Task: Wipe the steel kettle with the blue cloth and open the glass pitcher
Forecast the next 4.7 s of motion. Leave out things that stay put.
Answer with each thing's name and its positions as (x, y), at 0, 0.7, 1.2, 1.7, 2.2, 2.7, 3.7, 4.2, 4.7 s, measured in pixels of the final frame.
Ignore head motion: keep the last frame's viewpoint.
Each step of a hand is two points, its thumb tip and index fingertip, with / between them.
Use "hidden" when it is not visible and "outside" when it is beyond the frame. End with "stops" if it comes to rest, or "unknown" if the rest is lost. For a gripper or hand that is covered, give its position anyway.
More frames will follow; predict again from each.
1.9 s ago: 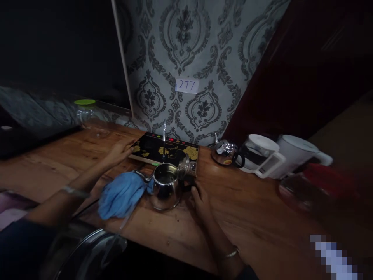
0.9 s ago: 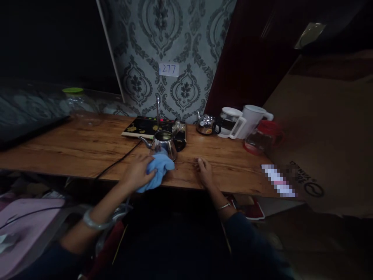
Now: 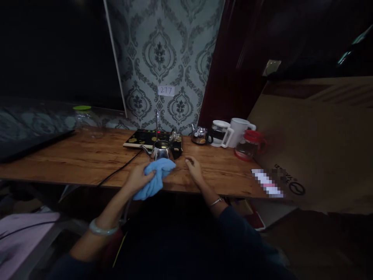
blue cloth: (155, 177) (136, 170) (137, 169) (164, 155) (159, 160) (164, 164) (147, 165) (148, 152) (165, 145)
steel kettle with black handle and hinged lid: (161, 153) (162, 157) (165, 159) (169, 160) (169, 162) (169, 155) (168, 159) (177, 160) (180, 160)
left hand: (154, 171)/(154, 167) (137, 163)/(133, 155) (133, 166)/(133, 160) (164, 163)/(165, 153) (152, 164)/(158, 157) (160, 167)/(165, 159) (141, 163)/(144, 156) (146, 147)/(152, 141) (171, 143)/(173, 141)
right hand: (185, 159)/(184, 158) (177, 150)/(178, 150) (180, 154)/(181, 153) (181, 155)/(180, 153) (181, 155)/(180, 153) (182, 155)/(180, 153) (183, 155)/(181, 153) (194, 155)/(190, 152) (195, 155)/(192, 152)

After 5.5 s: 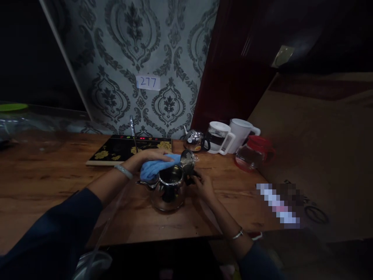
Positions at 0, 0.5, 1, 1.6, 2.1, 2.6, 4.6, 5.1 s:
blue cloth: (156, 167) (152, 173) (117, 195) (169, 220) (166, 210) (155, 201) (83, 203) (133, 224)
steel kettle with black handle and hinged lid: (171, 187) (171, 187) (172, 187) (169, 180) (171, 175) (174, 181) hidden (187, 187)
left hand: (171, 162)/(173, 162) (164, 166)/(165, 166) (119, 173)/(119, 174) (170, 214)/(176, 197) (172, 201)/(173, 186) (153, 190)/(146, 183) (83, 191)/(71, 179) (160, 209)/(160, 199)
right hand: (191, 176)/(187, 170) (191, 175)/(187, 169) (191, 176)/(187, 171) (190, 174)/(187, 168) (191, 181)/(188, 177) (185, 192)/(185, 192) unknown

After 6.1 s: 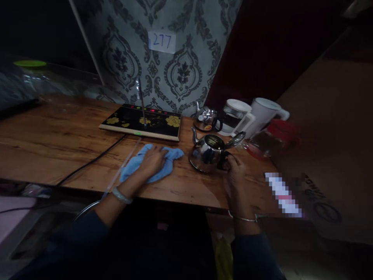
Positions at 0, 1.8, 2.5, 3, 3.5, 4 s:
blue cloth: (150, 163) hidden (79, 142) stops
steel kettle with black handle and hinged lid: (209, 154) (209, 153) (213, 160) (215, 169) (220, 162) (218, 161)
right hand: (228, 155)/(228, 161) (229, 152)/(229, 161) (233, 160)/(232, 171) stops

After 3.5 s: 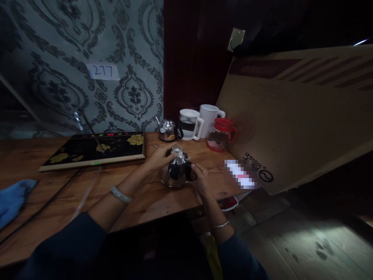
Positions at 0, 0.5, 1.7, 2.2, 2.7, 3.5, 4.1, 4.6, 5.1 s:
blue cloth: (13, 199) (13, 199) (13, 199) (77, 184) (129, 172) (162, 184) (158, 198) (173, 187) (185, 179)
steel kettle with black handle and hinged lid: (176, 170) (175, 169) (171, 173) (171, 173) (172, 174) (172, 169) (163, 162) (163, 162) (160, 174)
right hand: (192, 164)/(195, 175) (192, 164)/(195, 174) (192, 164)/(197, 173) (192, 164)/(197, 172) (192, 163)/(196, 171) (190, 166)/(191, 176) (179, 195)/(178, 183) unknown

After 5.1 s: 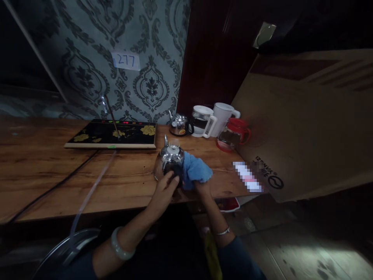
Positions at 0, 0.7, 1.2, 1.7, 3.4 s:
blue cloth: (194, 170) (184, 155) (183, 187) (151, 193) outside
steel kettle with black handle and hinged lid: (172, 162) (163, 167) stops
left hand: (182, 177)/(183, 179) (147, 163)/(147, 180) (146, 163)/(148, 179) (147, 209)/(138, 180) (100, 174)/(103, 154)
right hand: (186, 168)/(188, 162) (182, 159)/(182, 155) (182, 189)/(184, 182) (137, 217)/(135, 194) (138, 185)/(143, 175)

